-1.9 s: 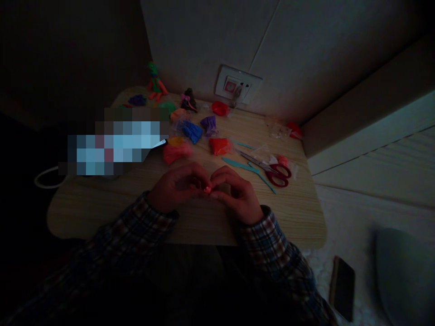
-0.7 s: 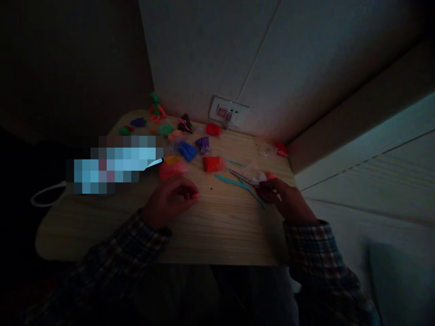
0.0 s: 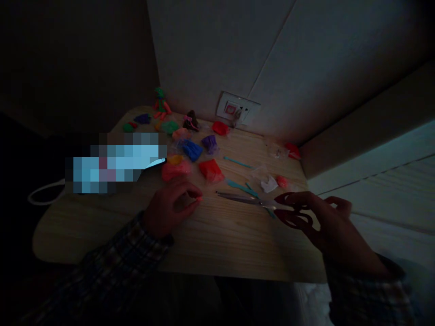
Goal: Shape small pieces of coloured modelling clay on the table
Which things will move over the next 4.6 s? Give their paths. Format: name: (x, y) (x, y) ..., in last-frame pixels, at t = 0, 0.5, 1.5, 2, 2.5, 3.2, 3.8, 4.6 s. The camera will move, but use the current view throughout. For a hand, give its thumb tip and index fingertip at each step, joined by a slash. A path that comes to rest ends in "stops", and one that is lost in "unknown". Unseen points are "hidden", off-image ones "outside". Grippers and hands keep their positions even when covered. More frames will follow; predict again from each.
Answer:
red-handled scissors: (269, 205) (255, 212) (250, 214) (247, 210) (247, 212) (245, 212) (253, 212) (240, 208)
small orange clay piece: (199, 198) (200, 199) (199, 198) (197, 195) (197, 196) (198, 198) (197, 198) (179, 200)
left hand: (201, 199)/(201, 200) (200, 199)/(202, 198) (197, 197)/(201, 197) (196, 196)/(200, 195) (196, 196)/(199, 196) (197, 196)/(199, 197) (195, 197)/(197, 197) (177, 202)/(179, 200)
right hand: (284, 214)/(282, 202) (270, 223)/(268, 212) (261, 223)/(262, 216) (259, 220)/(258, 215) (257, 222)/(258, 215) (258, 217)/(257, 215) (265, 221)/(266, 215) (253, 216)/(256, 213)

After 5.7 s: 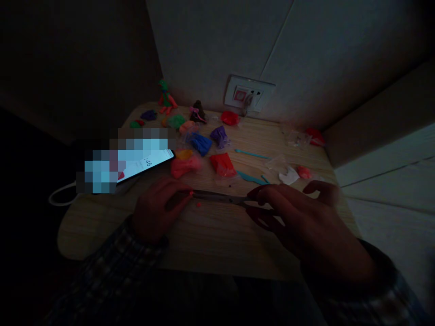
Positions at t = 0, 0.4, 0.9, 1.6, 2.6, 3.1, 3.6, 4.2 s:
red-handled scissors: (241, 202) (242, 201) (244, 201) (244, 200) (259, 197) (261, 197) (251, 195) (248, 197)
right hand: (261, 207)/(254, 206) (258, 206)/(255, 205) (260, 205)/(258, 206) (263, 204)/(260, 208) (273, 204)/(275, 204) (272, 206)/(276, 201) (265, 198)/(260, 195) (199, 194)/(197, 192)

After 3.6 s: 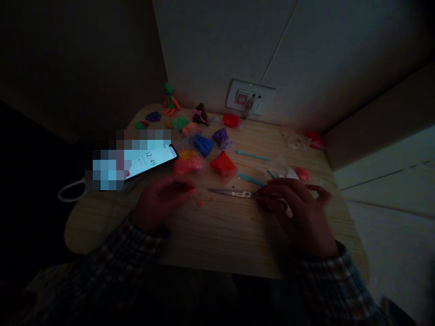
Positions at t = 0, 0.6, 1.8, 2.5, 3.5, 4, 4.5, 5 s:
small orange clay piece: (193, 190) (197, 193) (199, 195) (194, 206) stops
left hand: (193, 189)/(191, 189) (196, 192)/(193, 194) (202, 201)/(198, 197) (192, 205)/(193, 203) (193, 207)/(195, 204) stops
right hand: (265, 197)/(260, 195) (202, 192)/(200, 190) (205, 196)/(201, 201) (222, 188)/(222, 189) (215, 214)/(195, 205) (217, 213)/(197, 206) (231, 203)/(217, 197) (233, 201)/(220, 197)

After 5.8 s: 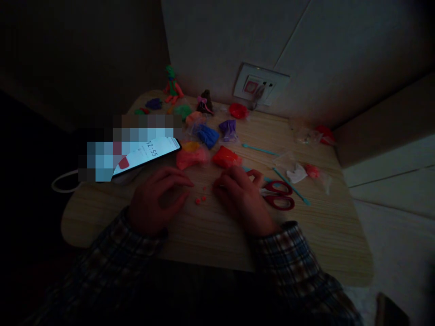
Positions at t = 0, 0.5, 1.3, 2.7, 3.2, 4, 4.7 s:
tiny orange clay bit: (215, 185) (203, 186) hidden hidden hidden hidden hidden
left hand: (188, 190)/(192, 187) (187, 187)/(193, 186) (183, 182)/(187, 182) (182, 180)/(183, 182) (182, 181)/(184, 181) (188, 189)/(191, 184) (208, 206)/(200, 201)
right hand: (216, 185)/(215, 188) (207, 185)/(205, 187) (236, 178)/(233, 169) (244, 183)/(239, 184) (237, 186)/(234, 183) (218, 198)/(220, 200) (208, 201)/(200, 200)

